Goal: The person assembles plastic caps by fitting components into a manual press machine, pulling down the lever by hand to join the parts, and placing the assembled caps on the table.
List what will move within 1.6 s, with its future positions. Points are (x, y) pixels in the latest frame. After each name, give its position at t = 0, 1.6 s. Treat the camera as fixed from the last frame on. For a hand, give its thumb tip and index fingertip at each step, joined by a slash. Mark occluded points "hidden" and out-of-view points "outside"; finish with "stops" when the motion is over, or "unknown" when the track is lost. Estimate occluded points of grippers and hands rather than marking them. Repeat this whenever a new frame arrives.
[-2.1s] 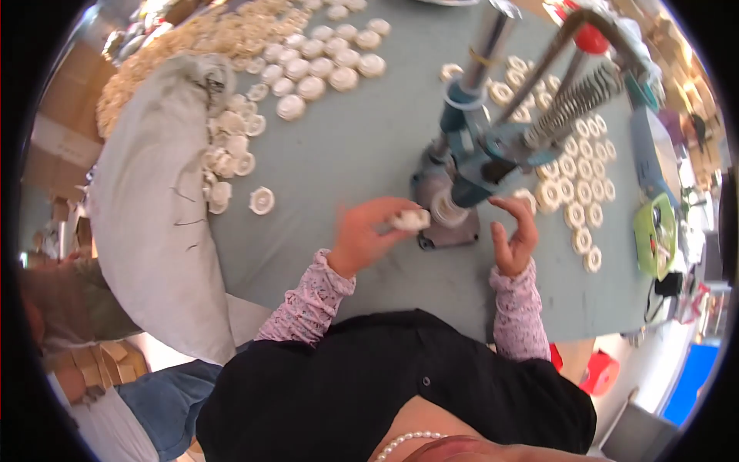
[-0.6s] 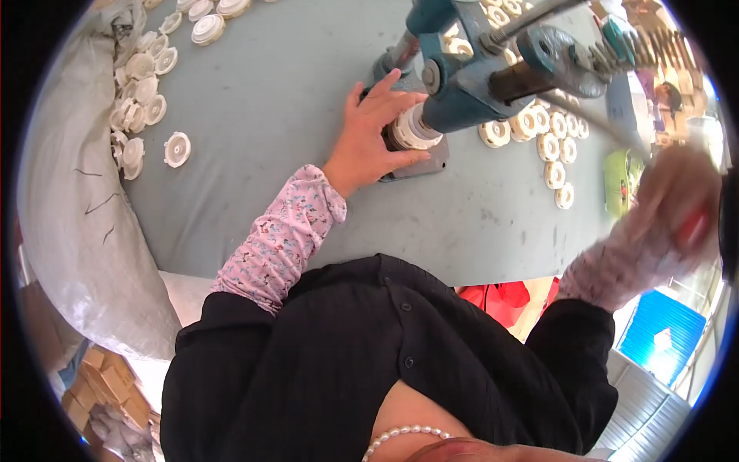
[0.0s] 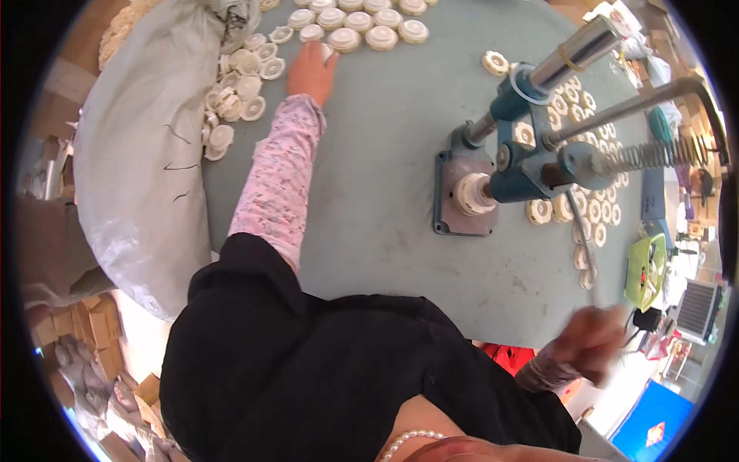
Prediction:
press lever with red knob: (585, 248) (653, 115)
white plastic cap: (471, 194) (556, 211)
white plastic cap: (322, 53) (495, 191)
left hand: (339, 55)/(325, 42) (493, 219)/(498, 172)
right hand: (575, 356)/(585, 347) (505, 218)/(527, 184)

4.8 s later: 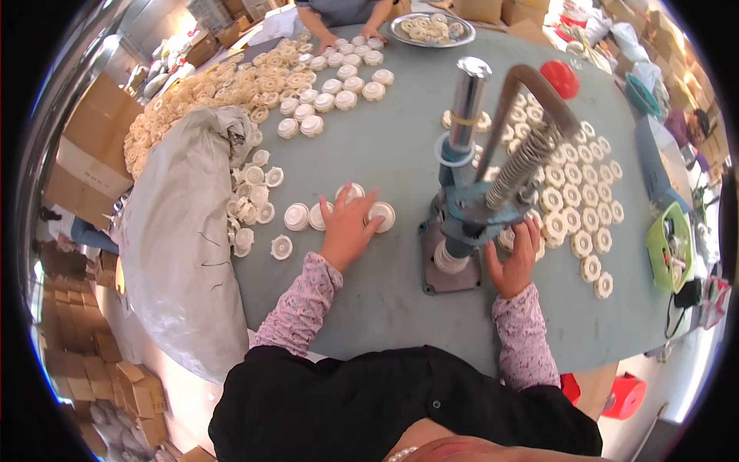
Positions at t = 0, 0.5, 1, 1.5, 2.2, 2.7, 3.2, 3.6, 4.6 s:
press lever with red knob: (543, 133) (543, 133) (543, 133) (543, 133) (543, 133) (543, 133) (523, 225) (507, 270) (561, 119)
white plastic cap: (400, 211) (436, 275) (450, 255) (451, 255) (451, 253) (454, 252) (459, 251) (458, 253) (525, 246)
white plastic cap: (380, 216) (351, 228) (351, 228) (351, 228) (351, 228) (351, 228) (351, 228) (354, 224) (452, 266)
left hand: (384, 224)/(382, 201) (420, 281)/(432, 264) (455, 273)/(446, 226) (465, 273)/(451, 232) (457, 277)/(454, 232) (448, 274)/(461, 231) (448, 275)/(468, 234) (386, 232)/(379, 205) (443, 281)/(452, 266)
right hand: (490, 241)/(512, 218) (490, 244)/(505, 220) (456, 273)/(465, 235) (472, 281)/(464, 236) (472, 281)/(464, 236) (551, 227)/(555, 201) unknown

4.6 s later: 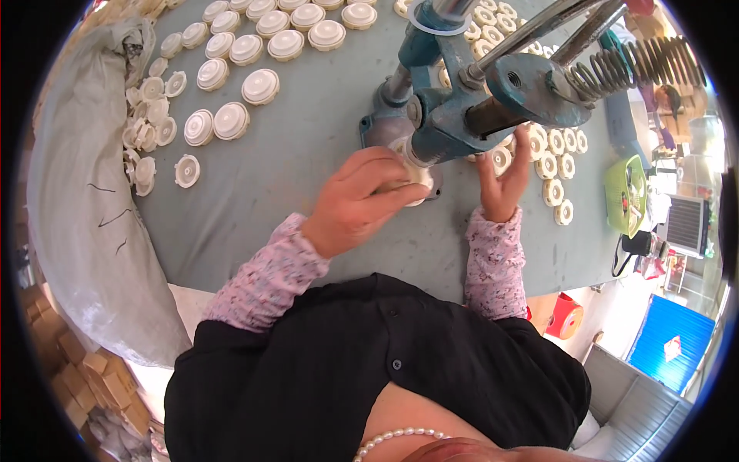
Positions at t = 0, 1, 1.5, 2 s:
white plastic cap: (413, 179) (404, 157) stops
left hand: (399, 197)/(414, 179) (410, 181)/(412, 129) (426, 182)/(404, 133) (427, 181)/(403, 132)
right hand: (473, 152)/(506, 123) (531, 135)/(542, 105) unknown

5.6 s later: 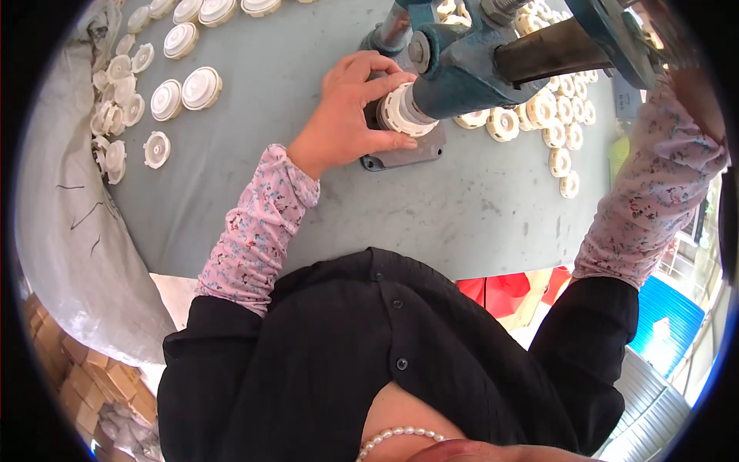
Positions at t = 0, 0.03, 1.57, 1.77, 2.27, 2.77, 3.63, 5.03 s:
press lever with red knob: hidden hidden hidden hidden (480, 128) (562, 11) (562, 11) hidden
white plastic cap: (201, 88) (201, 88) (201, 88) (201, 88) (201, 88) (266, 91) (431, 108) (412, 102)
left hand: (407, 142)/(413, 85) (408, 141)/(413, 85) (423, 140)/(393, 88) (424, 142)/(404, 85) (408, 144)/(370, 63) (256, 94)/(245, 74) (402, 148)/(420, 119) (413, 131)/(416, 78)
right hand: (651, 105)/(648, 84) (649, 102)/(645, 80) (123, 350)/(182, 266) outside/(397, 274) (423, 176)/(443, 186) (467, 136)/(487, 94) (412, 129)/(424, 82) unknown

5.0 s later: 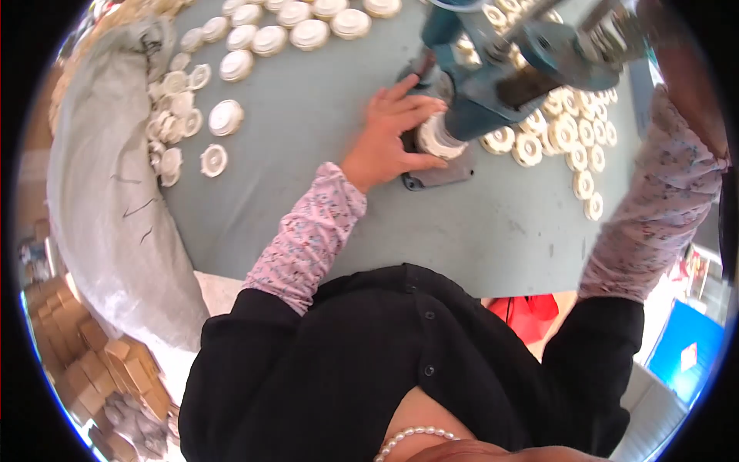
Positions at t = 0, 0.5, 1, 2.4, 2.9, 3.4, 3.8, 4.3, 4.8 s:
press lever with red knob: hidden (515, 163) (582, 7) hidden (655, 116) (538, 182) (603, 26) stops
white plastic cap: (439, 137) (440, 139) (436, 135) (498, 132) (498, 132) (498, 132) hidden hidden hidden
white plastic cap: (225, 117) (225, 117) (259, 119) (440, 139) (440, 139) (429, 137) (429, 137) hidden hidden
left hand: (441, 166)/(443, 113) (301, 99)/(279, 74) (258, 116)/(247, 103) (442, 164)/(428, 113) (442, 162)/(422, 114) (423, 182)/(402, 91) (381, 98)/(391, 52) outside (364, 86)/(368, 44)

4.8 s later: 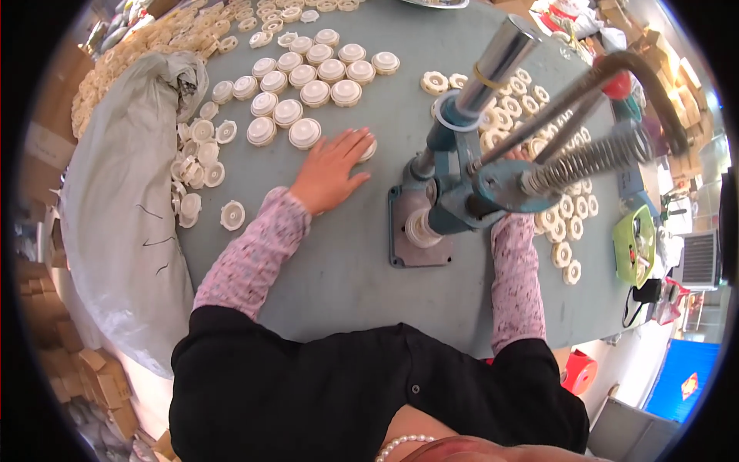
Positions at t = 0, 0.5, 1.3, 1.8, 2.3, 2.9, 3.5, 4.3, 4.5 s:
white plastic cap: (364, 148) (340, 172) (376, 214) (355, 207) (360, 208) (366, 209) (370, 214) (424, 250) (425, 240)
white plastic cap: hidden (299, 140) (299, 199) stops
left hand: (364, 175)/(371, 137) (335, 178)/(321, 168) (380, 226)/(371, 201) (359, 217)/(349, 193) (346, 228)/(336, 208) (372, 217)/(365, 196) (376, 222)/(370, 200) (404, 261)/(426, 248) (427, 264)/(424, 213)
right hand: (502, 172)/(507, 153) (417, 245)/(425, 204) (418, 259)/(429, 218) (395, 253)/(412, 207) (390, 267)/(400, 222) (405, 252)/(421, 210) (408, 261)/(421, 220) (426, 277)/(438, 220) (429, 260)/(441, 217)

